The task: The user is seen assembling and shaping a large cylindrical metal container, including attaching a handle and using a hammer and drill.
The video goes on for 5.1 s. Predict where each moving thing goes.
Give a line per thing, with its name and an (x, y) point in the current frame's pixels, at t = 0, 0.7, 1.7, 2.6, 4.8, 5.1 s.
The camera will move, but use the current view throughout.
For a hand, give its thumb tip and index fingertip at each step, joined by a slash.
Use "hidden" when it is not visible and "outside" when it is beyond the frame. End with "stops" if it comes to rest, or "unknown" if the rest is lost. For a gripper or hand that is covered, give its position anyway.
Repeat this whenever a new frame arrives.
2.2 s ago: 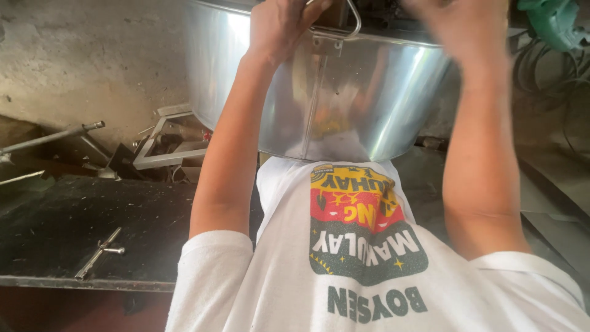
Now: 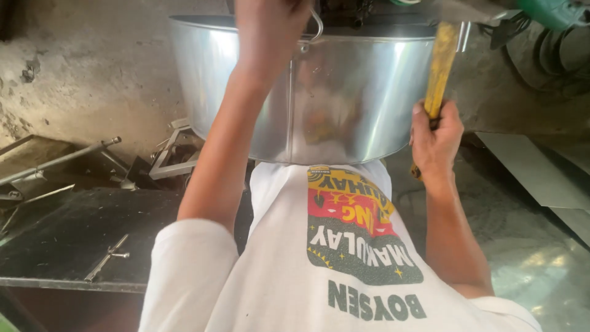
large cylindrical metal container: hidden (289, 87) (278, 94) (285, 91) (298, 87) (294, 83)
yellow-handled hammer: (441, 65) (358, 76) (372, 70) (367, 63) (413, 100) (367, 52)
small metal punch: hidden (283, 63) (252, 64) (294, 58) hidden hidden
right hand: (415, 106)/(420, 110) (354, 118)/(360, 117) (363, 119)/(373, 114) (356, 103)/(370, 114) (361, 112)/(369, 112) (356, 88)/(371, 103)

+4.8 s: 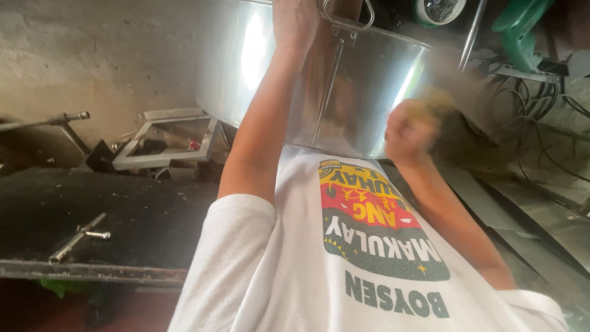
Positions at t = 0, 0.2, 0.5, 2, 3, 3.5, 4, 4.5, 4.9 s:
large cylindrical metal container: (313, 83) (310, 78) (321, 82) (303, 95) (295, 85) (292, 85) (294, 87) (295, 84) (294, 82)
yellow-handled hammer: (441, 101) (400, 54) (412, 69) (359, 107) (365, 67) (384, 70) (486, 154) (392, 106) (390, 127)
left hand: outside/(304, 2) outside/(304, 2) outside outside outside stops
right hand: (390, 107)/(394, 110) (385, 86)/(393, 103) (399, 104)/(402, 115) (360, 134)/(369, 141) (359, 104)/(372, 113) (362, 107)/(374, 117) (363, 101)/(372, 118) (364, 107)/(370, 115) (356, 108)/(364, 120)

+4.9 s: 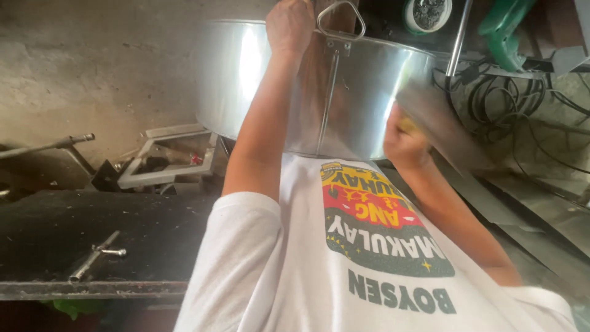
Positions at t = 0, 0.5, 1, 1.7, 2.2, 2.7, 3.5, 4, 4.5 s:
large cylindrical metal container: (315, 90) (314, 91) (320, 88) (305, 102) (305, 102) (305, 102) (323, 111) (296, 108) (300, 113)
yellow-handled hammer: (424, 122) (373, 77) (413, 65) (537, 27) (541, 17) (559, 39) outside hidden hidden
left hand: outside/(301, 13) outside/(298, 12) outside/(300, 8) (419, 9)/(409, 13) (242, 65)/(238, 70) (383, 87)/(378, 78) (368, 53)/(337, 67) (271, 71)/(257, 94) (265, 73)/(254, 100)
right hand: (389, 108)/(396, 118) (381, 103)/(392, 109) (404, 108)/(418, 112) (514, 56)/(532, 54) (533, 43)/(550, 34) (424, 113)/(426, 112) (392, 79)/(403, 63) (327, 107)/(354, 106) (368, 116)/(382, 108)

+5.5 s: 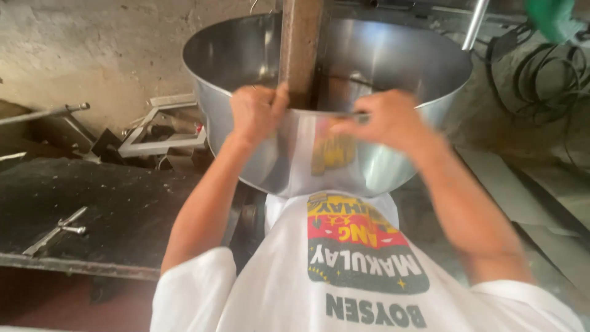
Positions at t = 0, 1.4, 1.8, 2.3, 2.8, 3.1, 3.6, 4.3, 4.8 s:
large cylindrical metal container: (324, 109) (270, 114) (294, 105) (308, 101) (305, 109) (307, 104) (308, 92) (319, 101) (316, 107)
left hand: (283, 80)/(269, 103) (252, 53)/(234, 90) (254, 50)/(243, 83) (256, 42)/(239, 77) (273, 37)/(247, 59) (308, 65)/(284, 61) (310, 57)/(291, 55) (310, 46)/(296, 39) (275, 47)/(263, 34)
right hand: (343, 123)/(368, 113) (356, 98)/(376, 103) (360, 98)/(382, 103) (354, 92)/(377, 94) (348, 74)/(372, 77) (350, 68)/(371, 69) (357, 77)/(387, 53) (355, 54)/(369, 48) (451, 69)/(458, 68)

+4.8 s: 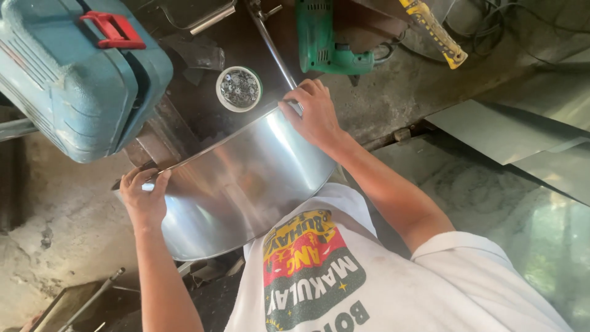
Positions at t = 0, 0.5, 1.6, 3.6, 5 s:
large cylindrical metal container: (235, 184) (234, 183) (238, 178) (228, 179) (219, 171)
triangular metal handle with bracket: hidden hidden hidden outside (190, 140)
left hand: (167, 175)/(155, 174) (165, 174)/(152, 170) (162, 170)/(150, 167) (171, 167)/(156, 161) (209, 142)/(178, 129)
right hand: (281, 106)/(286, 101) (288, 111)/(293, 107) (398, 14)/outside outside (203, 134)/(200, 127)

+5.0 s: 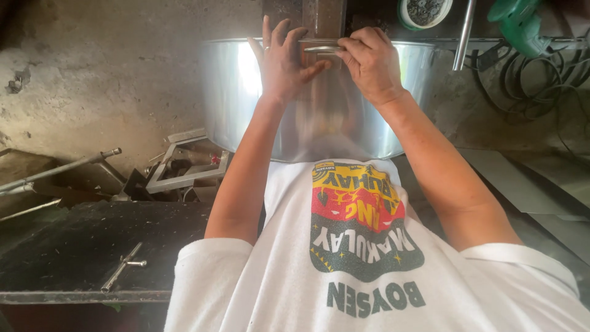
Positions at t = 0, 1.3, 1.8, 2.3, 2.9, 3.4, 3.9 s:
triangular metal handle with bracket: (322, 49) (323, 36) stops
left hand: (322, 64)/(303, 31) (323, 65)/(296, 37) (322, 58)/(298, 36) (324, 63)/(303, 45) (326, 62)/(306, 46) (326, 60)/(305, 45) (326, 59)/(303, 43)
right hand: (340, 52)/(342, 42) (334, 58)/(349, 46) (336, 61)/(348, 49) stops

